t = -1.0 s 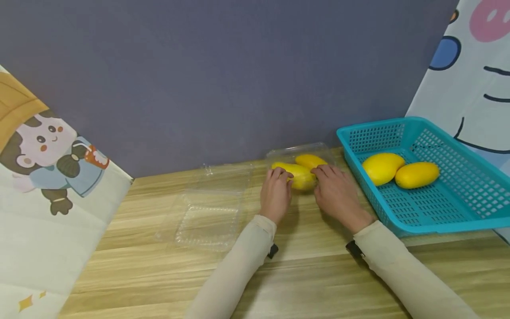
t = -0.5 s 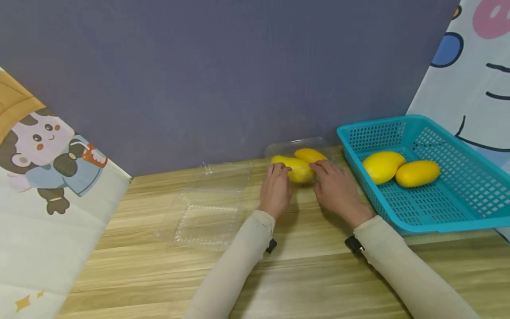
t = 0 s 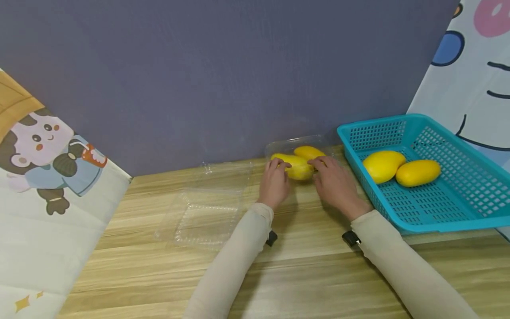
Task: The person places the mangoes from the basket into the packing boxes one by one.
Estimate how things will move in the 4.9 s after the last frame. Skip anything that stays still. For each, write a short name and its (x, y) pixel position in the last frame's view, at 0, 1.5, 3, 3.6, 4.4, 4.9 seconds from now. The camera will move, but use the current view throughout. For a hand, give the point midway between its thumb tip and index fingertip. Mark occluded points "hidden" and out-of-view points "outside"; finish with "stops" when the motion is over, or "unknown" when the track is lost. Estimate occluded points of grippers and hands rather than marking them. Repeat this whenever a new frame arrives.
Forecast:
open clear plastic clamshell box: (211, 206) (211, 206) (211, 206) (212, 205) (216, 204) (222, 201)
left hand: (290, 170) (301, 189) (175, 188) (168, 208) (175, 208) (182, 207)
right hand: (316, 169) (316, 169) (314, 169) (309, 166) (352, 129) (375, 107)

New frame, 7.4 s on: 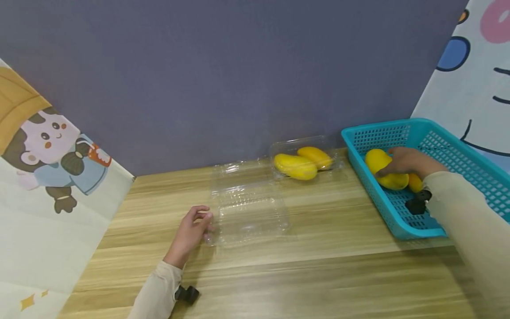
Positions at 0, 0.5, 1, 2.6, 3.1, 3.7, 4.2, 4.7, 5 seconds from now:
yellow mango: (386, 169) (385, 169) (385, 168) (383, 169) (382, 164) (382, 161) (384, 160) (393, 155) (402, 157)
right hand: (389, 165) (390, 167) (389, 168) (385, 171) (387, 163) (386, 162) (388, 161) (400, 152) (411, 154)

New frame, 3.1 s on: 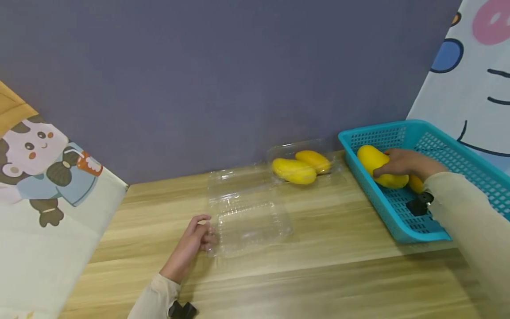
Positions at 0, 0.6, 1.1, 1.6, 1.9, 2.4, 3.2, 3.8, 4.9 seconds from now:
yellow mango: (381, 167) (381, 164) (383, 163) (392, 158) (402, 161) (390, 164) (369, 169) (352, 175) (320, 189)
right hand: (385, 165) (384, 164) (386, 164) (398, 154) (410, 157) (397, 161) (370, 165) (354, 173) (321, 187)

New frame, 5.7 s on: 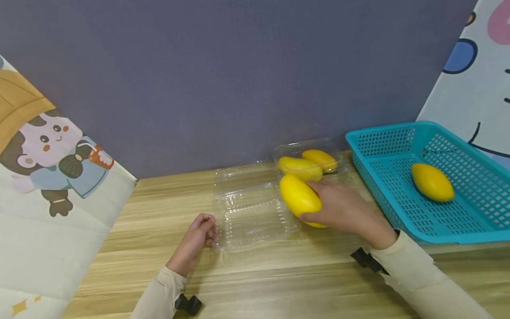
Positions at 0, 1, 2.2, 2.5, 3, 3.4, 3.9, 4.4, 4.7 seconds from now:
yellow mango: (304, 200) (295, 205) (280, 205) (276, 207) (271, 212) (269, 213) (266, 216) stops
right hand: (307, 201) (302, 205) (282, 204) (277, 205) (270, 212) (269, 213) (267, 215) stops

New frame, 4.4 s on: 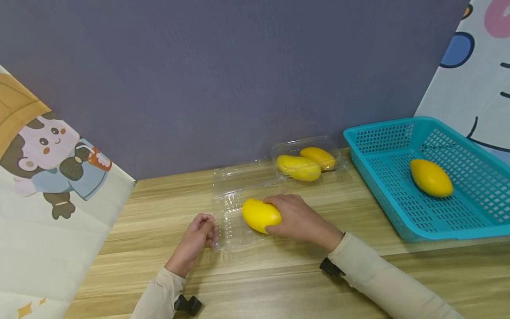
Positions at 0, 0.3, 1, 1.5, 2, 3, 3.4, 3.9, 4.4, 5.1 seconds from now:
yellow mango: (263, 216) (261, 217) (256, 218) (250, 219) (246, 221) (239, 223) (240, 223) stops
right hand: (266, 216) (267, 217) (262, 220) (256, 221) (251, 223) (242, 225) (243, 224) (253, 213) (265, 202) (306, 188)

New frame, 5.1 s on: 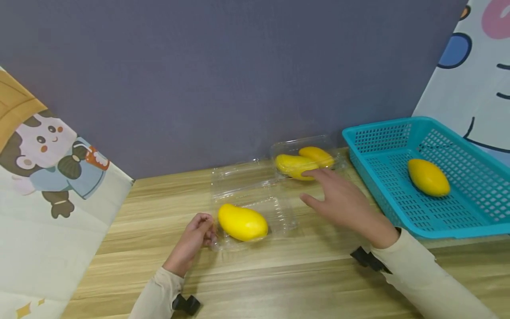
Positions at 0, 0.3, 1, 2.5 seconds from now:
right hand: (305, 187) (325, 173) (373, 142) (425, 138)

